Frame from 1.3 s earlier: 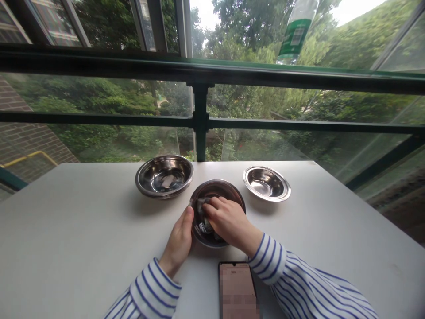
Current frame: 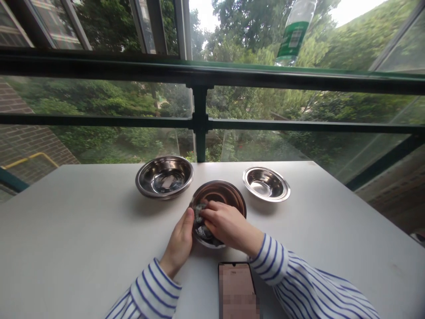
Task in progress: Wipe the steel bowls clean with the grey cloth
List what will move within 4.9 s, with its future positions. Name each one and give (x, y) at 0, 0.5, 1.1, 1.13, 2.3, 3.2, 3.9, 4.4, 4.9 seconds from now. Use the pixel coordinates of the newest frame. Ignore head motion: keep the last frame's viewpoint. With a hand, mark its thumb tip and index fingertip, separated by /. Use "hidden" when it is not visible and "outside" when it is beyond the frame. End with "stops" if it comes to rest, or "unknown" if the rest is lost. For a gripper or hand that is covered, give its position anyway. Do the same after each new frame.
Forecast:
grey cloth: (202, 220) (203, 223) (207, 212) (205, 215) (205, 218) (218, 215) (221, 217) (203, 219) (202, 219)
right hand: (208, 219)/(204, 218) (206, 224)/(206, 227) (212, 211)/(207, 206) (211, 213)/(205, 209) (209, 216)/(208, 216) (217, 207)/(212, 203) (222, 209)/(218, 209) (210, 218)/(208, 219) (209, 221)/(206, 223)

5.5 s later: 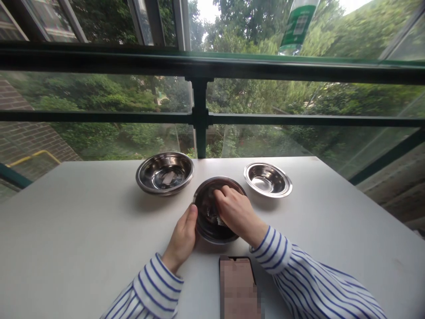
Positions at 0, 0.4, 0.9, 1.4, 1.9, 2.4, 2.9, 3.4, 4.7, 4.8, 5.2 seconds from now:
steel bowl: (220, 210) (219, 209) (220, 208) (220, 209) (219, 208) (215, 207) (219, 209) (216, 208) (220, 213) (224, 216) (231, 217)
grey cloth: (218, 211) (210, 221) (210, 206) (203, 214) (213, 225) (220, 216) (217, 210) (205, 224) (219, 201) (220, 200) (214, 206)
left hand: (197, 206)/(204, 197) (192, 204)/(202, 198) (196, 204)/(203, 196) (193, 204)/(203, 198) (192, 204)/(201, 198) (194, 204)/(201, 199) (195, 206)/(203, 200) (190, 204)/(197, 197) (192, 205)/(200, 201) (191, 205)/(198, 202) (205, 213)/(211, 209)
right hand: (220, 201)/(216, 199) (210, 228)/(215, 229) (211, 202)/(208, 196) (205, 211)/(205, 214) (211, 222)/(215, 227) (221, 205)/(219, 206) (215, 200)/(210, 197) (205, 220)/(198, 219) (222, 194)/(209, 184) (223, 194)/(211, 184) (218, 202)/(205, 193)

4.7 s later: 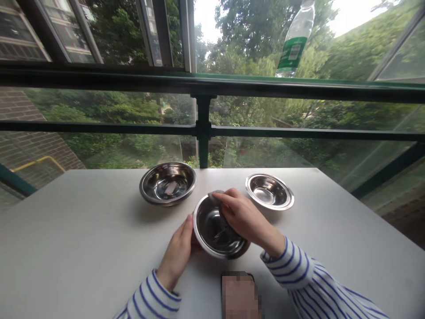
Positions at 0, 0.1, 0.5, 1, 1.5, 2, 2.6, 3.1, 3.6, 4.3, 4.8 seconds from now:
steel bowl: (222, 225) (226, 228) (233, 230) (232, 228) (232, 227) (231, 227) (230, 228) (231, 223) (230, 224) (220, 218) (219, 217)
grey cloth: (220, 213) (222, 212) (216, 218) (218, 215) (218, 215) (209, 219) (205, 233) (229, 254) (214, 240) (212, 231) (212, 235)
left hand: (194, 216)/(202, 212) (192, 216)/(199, 213) (207, 225)/(212, 220) (208, 226)/(211, 217) (210, 225)/(212, 215) (208, 224)/(212, 215) (205, 220)/(211, 216) (206, 224)/(207, 223) (205, 226)/(206, 228) (197, 226)/(197, 227) (197, 225)/(196, 226)
right hand: (224, 205)/(211, 195) (225, 205)/(213, 195) (220, 213)/(207, 204) (220, 209)/(209, 201) (219, 211)/(207, 203) (216, 220)/(201, 216) (218, 245)/(197, 244) (221, 233)/(217, 234) (217, 249)/(209, 240) (215, 254)/(207, 241) (215, 256)/(206, 243)

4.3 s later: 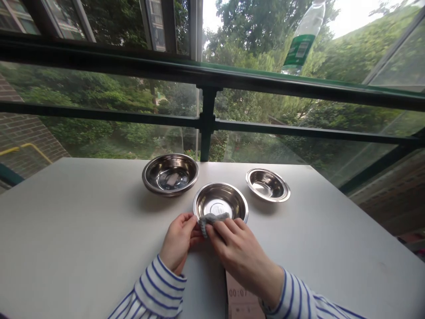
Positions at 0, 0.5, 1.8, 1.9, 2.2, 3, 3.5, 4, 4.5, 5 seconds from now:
steel bowl: (220, 209) (220, 208) (216, 209) (215, 209) (215, 210) (217, 212) (220, 213) (220, 215) (224, 216) (226, 218)
grey cloth: (212, 222) (213, 225) (234, 218) (233, 218) (238, 213) (242, 223) (248, 219) (221, 186) (221, 186) (227, 188)
left hand: (198, 217)/(197, 218) (198, 215)/(196, 216) (196, 216)/(188, 203) (195, 216)/(188, 203) (195, 217)/(189, 204) (197, 216)/(191, 205) (198, 216)/(193, 205) (200, 214)/(195, 204) (203, 215)/(198, 205) (204, 214)/(200, 205)
right hand: (216, 242)/(208, 230) (216, 244)/(208, 232) (236, 231)/(227, 220) (238, 230)/(229, 219) (242, 221)/(233, 211) (246, 223)/(237, 214) (250, 214)/(240, 206) (225, 190)/(218, 190) (225, 190)/(220, 193) (232, 191)/(227, 193)

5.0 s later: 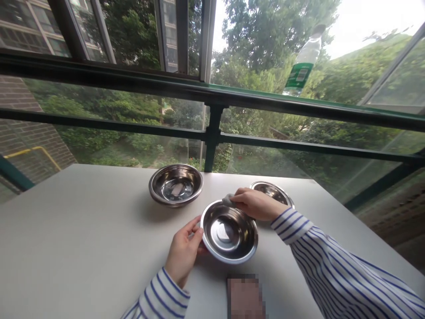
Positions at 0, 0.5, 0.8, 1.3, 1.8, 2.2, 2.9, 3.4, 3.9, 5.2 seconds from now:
grey cloth: (230, 200) (230, 201) (253, 220) (209, 209) (208, 210) (219, 193) (204, 216) (204, 226) (209, 242) (212, 226)
left hand: (207, 226)/(203, 216) (208, 226)/(202, 216) (208, 227)/(204, 216) (207, 226)/(201, 214) (204, 223)/(196, 213) (203, 224)/(196, 214) (202, 225)/(198, 217) (192, 221)/(194, 217) (200, 222)/(199, 220) (208, 227)/(209, 220)
right hand: (235, 203)/(230, 205) (236, 204)/(231, 207) (251, 213)/(244, 212) (215, 209)/(213, 210) (213, 213)/(210, 213) (224, 201)/(219, 196) (210, 221)/(199, 213) (219, 234)/(203, 231) (226, 252)/(207, 252) (221, 228)/(212, 219)

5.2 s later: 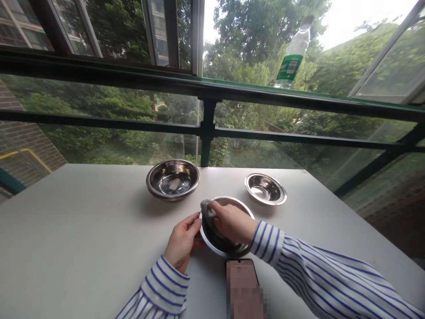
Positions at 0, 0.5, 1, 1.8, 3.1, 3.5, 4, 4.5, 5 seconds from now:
steel bowl: (228, 227) (227, 225) (226, 227) (223, 224) (220, 222) (218, 220) (218, 218) (202, 213) (208, 220)
grey cloth: (210, 217) (229, 220) (227, 223) (210, 216) (211, 193) (212, 192) (212, 239) (236, 227) (232, 222)
left hand: (206, 218)/(206, 212) (207, 219)/(207, 212) (207, 219)/(207, 211) (203, 218)/(205, 210) (200, 217)/(200, 209) (198, 215)/(199, 207) (199, 215)/(198, 208) (193, 215)/(185, 203) (204, 231)/(192, 198)
right hand: (219, 219)/(209, 211) (228, 215)/(220, 211) (231, 225)/(231, 229) (218, 215)/(210, 212) (215, 200)/(208, 197) (216, 200)/(213, 200) (225, 242)/(215, 241) (231, 207)/(226, 204) (233, 207)/(228, 198)

